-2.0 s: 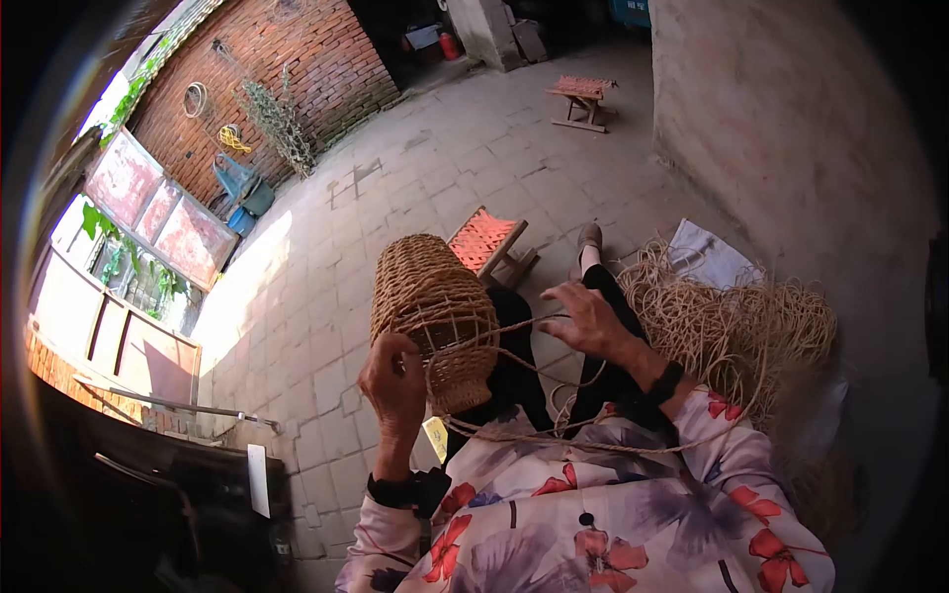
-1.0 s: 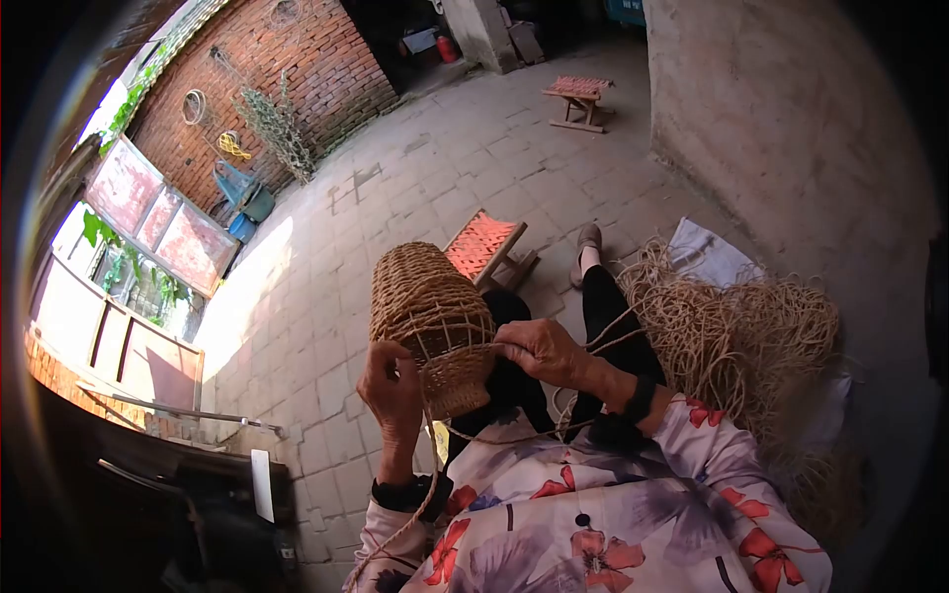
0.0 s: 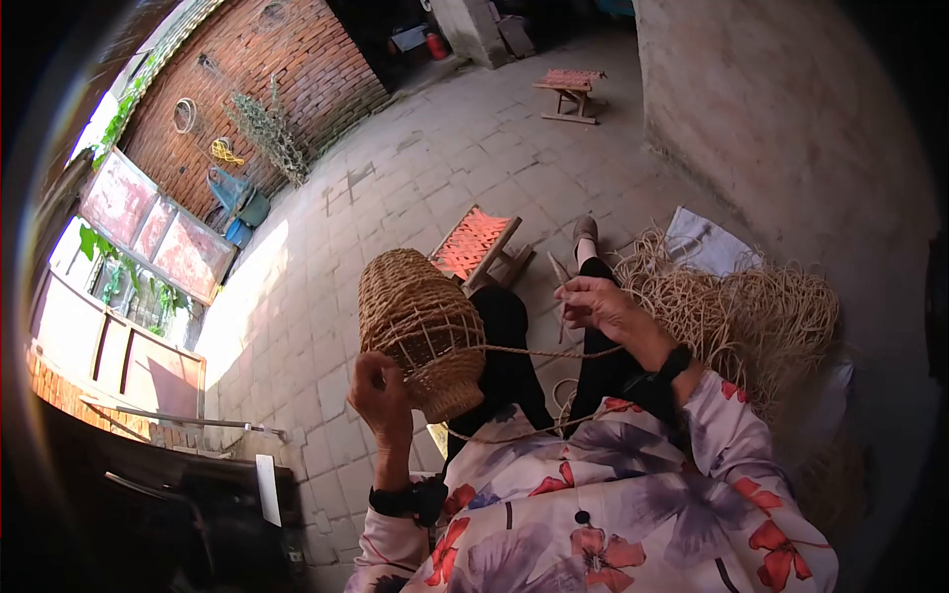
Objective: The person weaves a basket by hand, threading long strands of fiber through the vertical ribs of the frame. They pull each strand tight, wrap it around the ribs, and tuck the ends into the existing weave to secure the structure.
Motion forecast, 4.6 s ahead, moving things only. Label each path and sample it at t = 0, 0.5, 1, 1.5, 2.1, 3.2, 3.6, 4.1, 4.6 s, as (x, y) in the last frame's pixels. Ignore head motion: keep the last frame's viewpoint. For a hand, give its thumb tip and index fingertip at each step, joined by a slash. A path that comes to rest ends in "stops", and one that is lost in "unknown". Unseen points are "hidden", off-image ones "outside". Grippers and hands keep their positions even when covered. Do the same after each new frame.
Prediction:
long twisted fiber strand: (560, 319) (496, 363) (496, 349) (489, 310) (488, 313) (488, 338) (486, 378) (489, 389) (574, 326)
left hand: (388, 365)/(387, 366) (399, 372)/(400, 374) (407, 375)/(407, 381) (390, 383)/(390, 380) (436, 364)/(435, 359) (388, 361)/(394, 357) (415, 367)/(417, 357) (400, 364)/(402, 355) (375, 368)/(378, 357)
right hand: (566, 295)/(560, 295) (485, 340)/(489, 341) (471, 329)/(468, 332) (475, 330)/(480, 327) (475, 343)/(483, 336) (500, 321)/(504, 326) (473, 339)/(479, 343) (471, 339)/(481, 342) (701, 293)/(701, 299)

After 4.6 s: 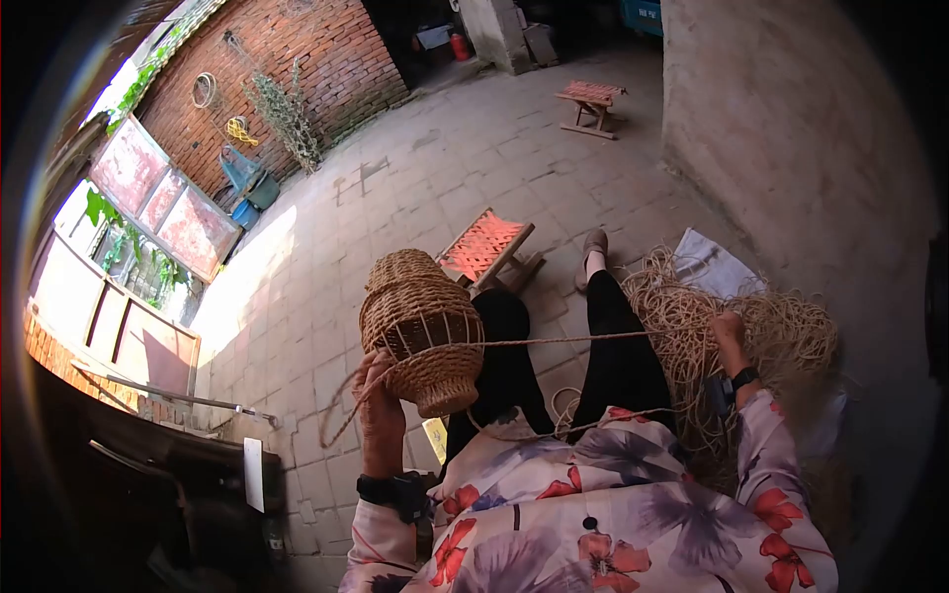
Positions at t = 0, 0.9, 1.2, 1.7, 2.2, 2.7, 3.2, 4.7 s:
woven wicker basket: (421, 329) (428, 320) (429, 327) (429, 323) (427, 326) (431, 327) (434, 318) (441, 322)
long twisted fiber strand: (578, 338) (580, 334) (564, 325) (513, 309) (519, 309) (528, 300) (530, 302) (511, 337)
left hand: (379, 361)/(383, 351) (396, 351)/(402, 344) (397, 352)/(398, 342) (388, 352)/(411, 353) (415, 378)/(426, 353) (414, 369)/(414, 369) (419, 374)/(425, 377) (452, 371)/(437, 361)
right hand: (706, 316)/(706, 322) (694, 329)/(695, 341) (625, 336)/(627, 345) (528, 292)/(508, 302) (528, 295)/(523, 313) (523, 308)/(522, 309) (498, 333)/(499, 332) (527, 325)/(532, 338)

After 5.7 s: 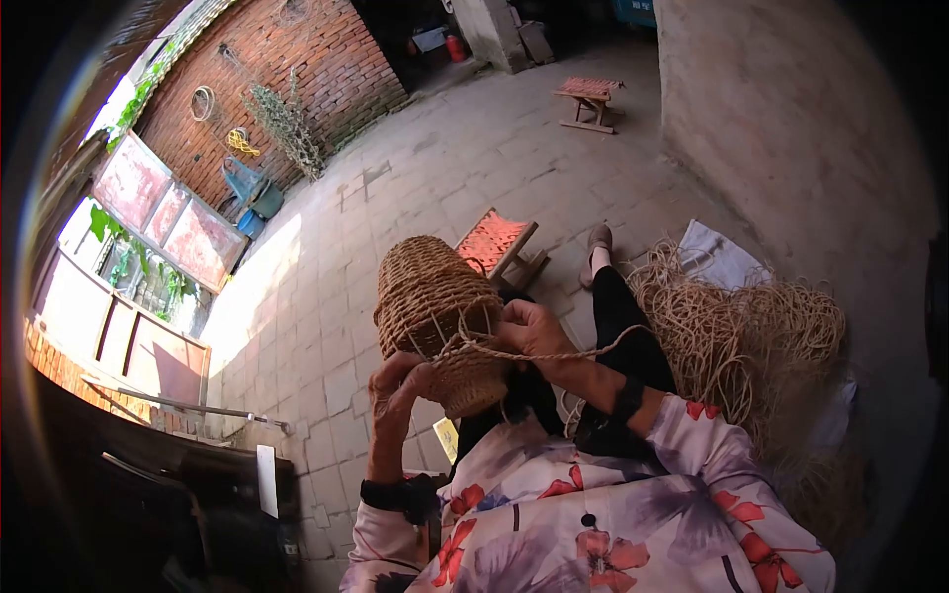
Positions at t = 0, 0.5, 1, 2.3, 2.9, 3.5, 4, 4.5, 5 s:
woven wicker basket: (439, 320) (441, 312) (417, 325) (391, 342) (403, 336) (402, 337) (409, 336) (408, 337) (470, 300)
long twisted fiber strand: (519, 356) (519, 383) (529, 378) (513, 351) (545, 314) (568, 317) (506, 332) (551, 359) (614, 288)
left hand: (427, 369)/(428, 373) (428, 347)/(421, 345) (406, 358)/(406, 356) (384, 367)/(377, 367) (385, 366)/(381, 365) (382, 370)/(375, 369) (382, 370)/(378, 368) (381, 365)/(381, 361) (428, 315)/(424, 319)
right hand: (491, 326)/(499, 330) (493, 331)/(504, 327) (504, 348)/(512, 356) (527, 331)/(537, 334) (576, 317)/(578, 307) (639, 297)/(646, 298) (513, 338)/(519, 341) (548, 329)/(548, 315) (677, 268)/(675, 286)

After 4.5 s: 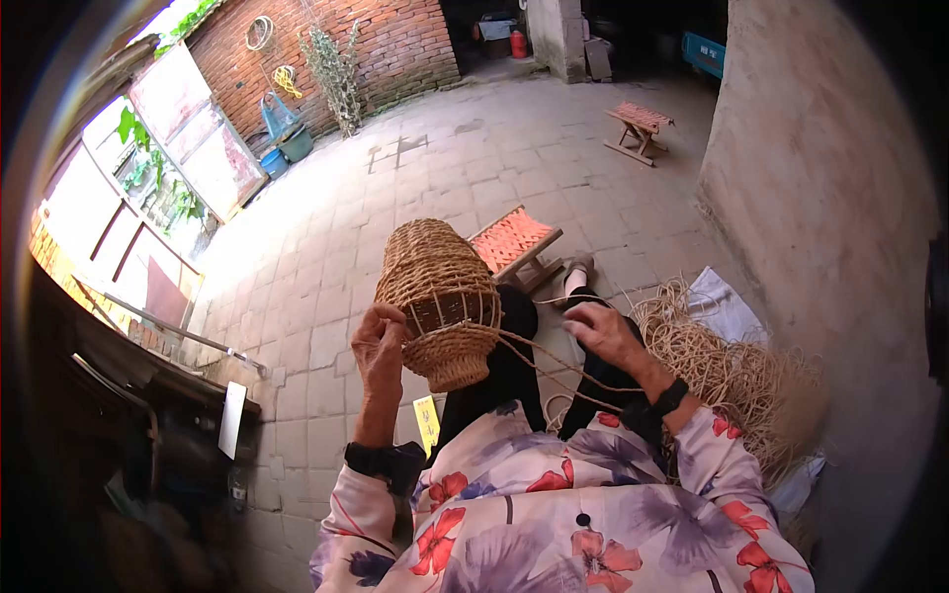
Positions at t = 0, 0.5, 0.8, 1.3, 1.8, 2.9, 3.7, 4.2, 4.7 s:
woven wicker basket: (437, 302) (510, 280) (557, 314) (577, 301) (574, 308) (566, 333) (575, 332) (569, 331) (577, 336)
long twisted fiber strand: (556, 360) (638, 305) (636, 359) (600, 342) (599, 366) (608, 325) (599, 341) (583, 337) (629, 338)
left hand: (402, 323)/(404, 319) (465, 285)/(462, 287) (515, 342)/(518, 337) (573, 343)/(580, 328) (581, 352)/(582, 342) (544, 344)/(553, 329) (574, 338)/(581, 332) (577, 341)/(581, 336) (559, 346)/(562, 339)
right hand: (568, 328)/(569, 316) (707, 299)/(700, 315) (725, 323)/(726, 318) (627, 346)/(630, 337) (624, 354)/(608, 368) (577, 335)/(580, 323) (604, 328)/(607, 333) (595, 325)/(596, 318) (653, 342)/(659, 325)

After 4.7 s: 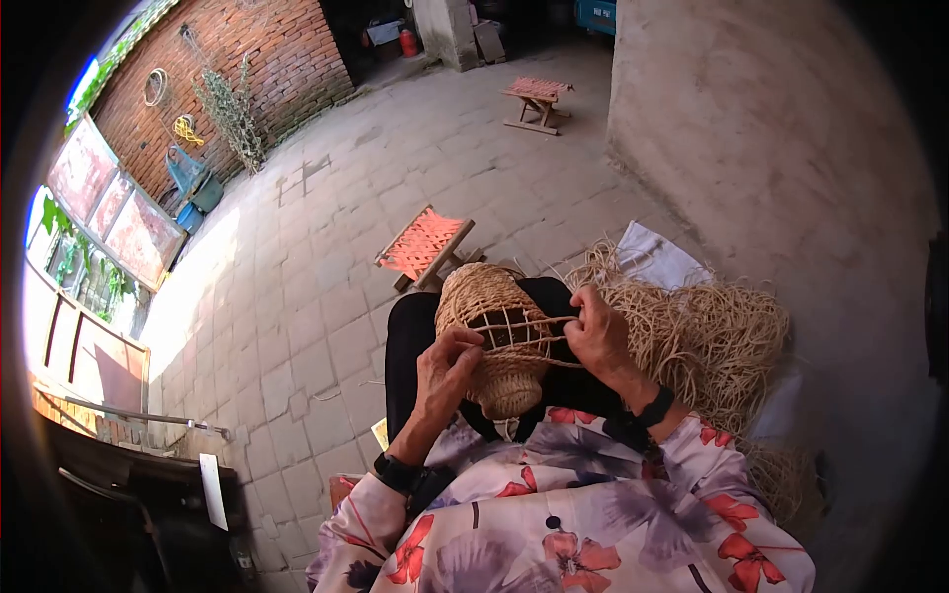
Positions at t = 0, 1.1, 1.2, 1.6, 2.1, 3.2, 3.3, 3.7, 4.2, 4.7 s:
woven wicker basket: (492, 337) (500, 332) (502, 332) (483, 334) (482, 337) (503, 330) (503, 331) (510, 328) (500, 330) (506, 339)
long twisted fiber strand: (553, 320) (546, 326) (551, 326) (559, 318) (555, 310) (593, 360) (594, 372) (566, 332) (545, 319) (543, 350)
left hand: (476, 351)/(478, 343) (512, 337)/(517, 331) (513, 339)/(519, 332) (514, 340)/(515, 338) (521, 348)/(516, 337) (504, 342)/(505, 334) (521, 343)/(522, 333) (531, 344)/(534, 334) (532, 350)/(531, 341) (485, 346)/(484, 340)
right hand: (579, 320)/(580, 302) (550, 320)/(545, 339) (555, 321)/(552, 338) (539, 333)/(549, 343) (538, 327)/(550, 330) (690, 366)/(689, 371) (683, 361)/(681, 363) (580, 299)/(577, 302) (535, 350)/(542, 358) (573, 328)/(573, 338)

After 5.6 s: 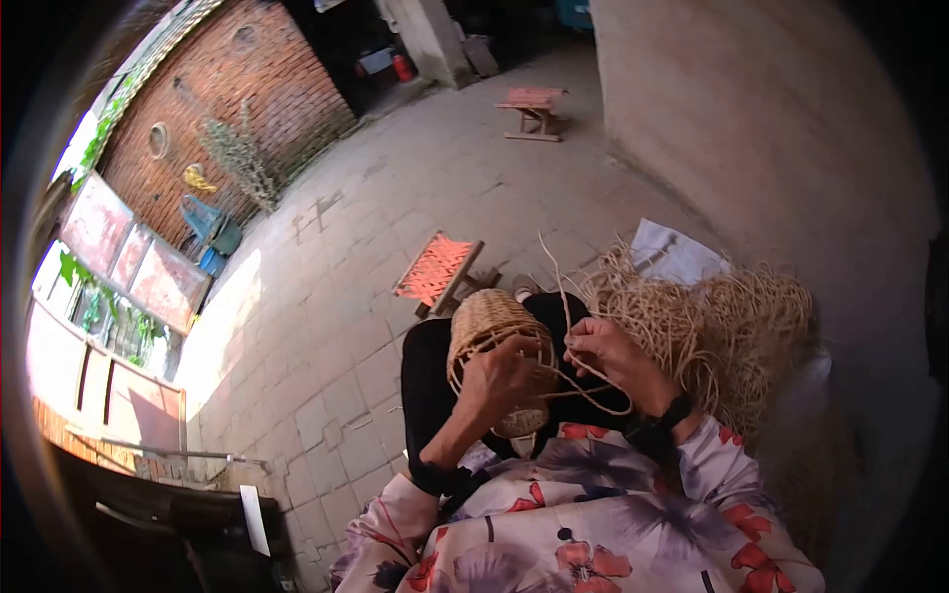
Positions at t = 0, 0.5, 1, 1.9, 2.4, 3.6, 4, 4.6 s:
long twisted fiber strand: (568, 334) (547, 319) (516, 373) (596, 338) (604, 354) (508, 350) (500, 343) (596, 366)
left hand: (534, 365)/(541, 350) (524, 375)/(527, 359) (466, 369)/(471, 368) (493, 368)/(494, 354) (500, 363)/(503, 331) (470, 370)/(476, 363) (478, 375)/(479, 365) (470, 367)/(469, 361)
right hand: (571, 340)/(571, 341) (539, 359)/(553, 349) (510, 345)/(512, 334) (677, 333)/(674, 332) (691, 333)/(689, 332) (521, 356)/(524, 338) (533, 360)/(537, 340) (669, 363)/(668, 366)

